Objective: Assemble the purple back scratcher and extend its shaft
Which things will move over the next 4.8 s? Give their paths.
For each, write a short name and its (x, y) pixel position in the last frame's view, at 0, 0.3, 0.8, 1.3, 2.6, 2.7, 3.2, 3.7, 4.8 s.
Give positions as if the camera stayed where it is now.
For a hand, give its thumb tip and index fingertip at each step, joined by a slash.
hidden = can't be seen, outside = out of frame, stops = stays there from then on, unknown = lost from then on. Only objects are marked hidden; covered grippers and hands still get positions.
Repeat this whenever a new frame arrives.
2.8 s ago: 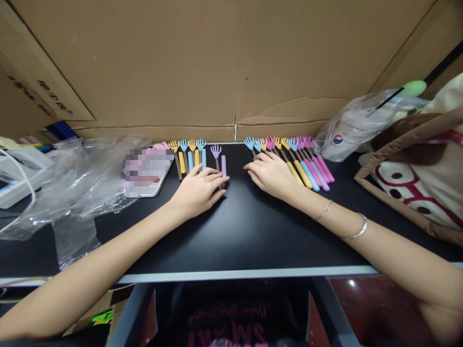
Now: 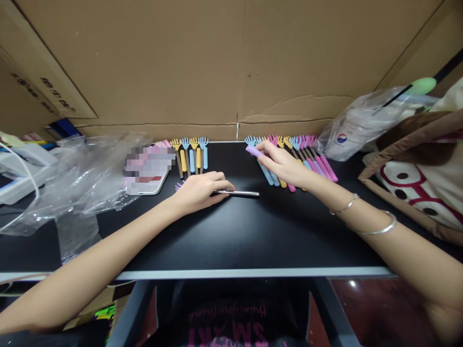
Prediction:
purple back scratcher claw with metal shaft: (219, 192) (218, 191) (220, 189) (217, 181) stops
purple handle grip: (258, 155) (261, 154) (271, 171) (275, 179) (274, 183) (274, 183) (272, 183) (271, 182) (273, 187)
left hand: (227, 193)/(232, 191) (228, 192)/(235, 188) (230, 191)/(236, 186) (226, 183)/(232, 178) (224, 183)/(231, 177) (224, 182)/(232, 178) (224, 182)/(231, 177) (223, 181)/(230, 175) (226, 185)/(230, 180)
right hand: (257, 155)/(255, 156) (253, 157)/(256, 160) (265, 173)/(273, 178) (268, 180)/(276, 183) (263, 184)/(273, 187) (263, 184)/(273, 186) (260, 183)/(270, 186) stops

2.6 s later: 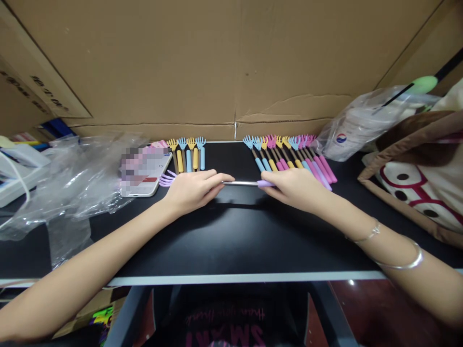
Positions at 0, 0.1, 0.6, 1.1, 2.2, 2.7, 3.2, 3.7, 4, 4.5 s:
right hand: (261, 185)/(272, 188) (261, 185)/(271, 188) (258, 184)/(268, 187) (256, 187)/(265, 190) (258, 187)/(267, 189) (257, 187)/(265, 189) (254, 190)/(263, 189) (254, 191)/(262, 191) (254, 189)/(262, 190) (257, 186)/(263, 185)

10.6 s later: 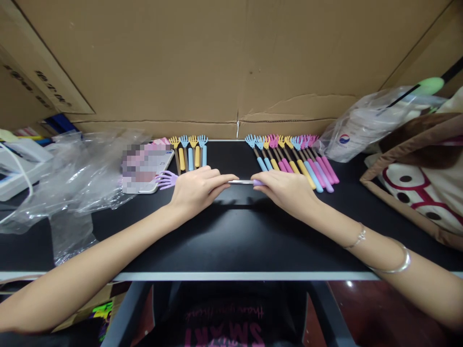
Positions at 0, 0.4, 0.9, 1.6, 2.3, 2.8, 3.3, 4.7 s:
purple back scratcher claw with metal shaft: (213, 181) (212, 182) (213, 186) (217, 182) (216, 183) (217, 184) (217, 188) (219, 189)
left hand: (229, 184)/(233, 177) (230, 186)/(234, 179) (230, 189)/(232, 185) (225, 185)/(225, 177) (224, 185)/(225, 179) (225, 188)/(225, 183) (227, 190)/(229, 188) (230, 191)/(232, 186)
right hand: (255, 186)/(255, 182) (254, 188)/(255, 185) (254, 189)/(255, 186) (263, 182)/(261, 178) (265, 187)/(264, 187) (263, 188)/(264, 186) (261, 188)/(265, 184) (258, 189)/(262, 186)

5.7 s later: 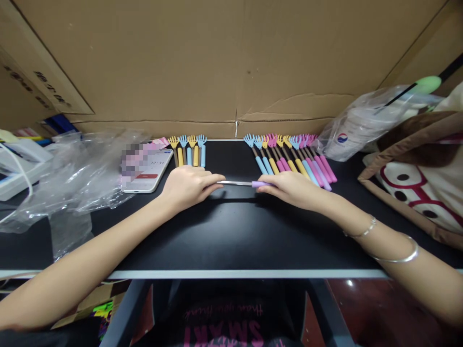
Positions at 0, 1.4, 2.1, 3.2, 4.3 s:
left hand: (220, 184)/(220, 179) (226, 187)/(225, 181) (224, 188)/(227, 179) (227, 191)/(224, 188) (226, 190)/(226, 182)
right hand: (259, 188)/(260, 190) (258, 185)/(263, 181) (257, 189)/(260, 185) (256, 191)/(264, 187) (253, 193)/(257, 191)

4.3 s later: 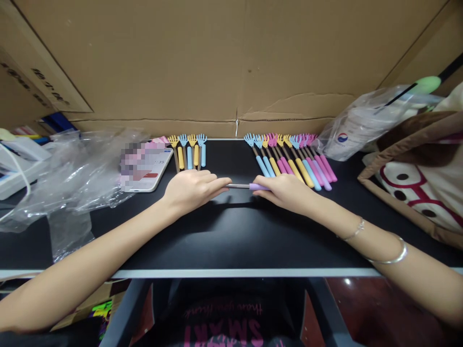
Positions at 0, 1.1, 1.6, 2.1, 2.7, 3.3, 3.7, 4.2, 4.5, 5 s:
left hand: (227, 189)/(226, 182) (227, 191)/(227, 185) (228, 190)/(229, 185) (228, 190)/(228, 183) (229, 191)/(228, 184) (229, 191)/(229, 184) (230, 191)/(230, 185) (229, 191)/(229, 184) (222, 182)/(218, 181) (219, 181)/(213, 180)
right hand: (254, 192)/(258, 190) (256, 190)/(261, 190) (254, 189)/(260, 187) (253, 190)/(258, 187) (251, 196)/(257, 199) (252, 191)/(260, 189) (253, 190)/(260, 187) (253, 192)/(260, 189) (262, 184)/(268, 181) (280, 193)/(288, 198)

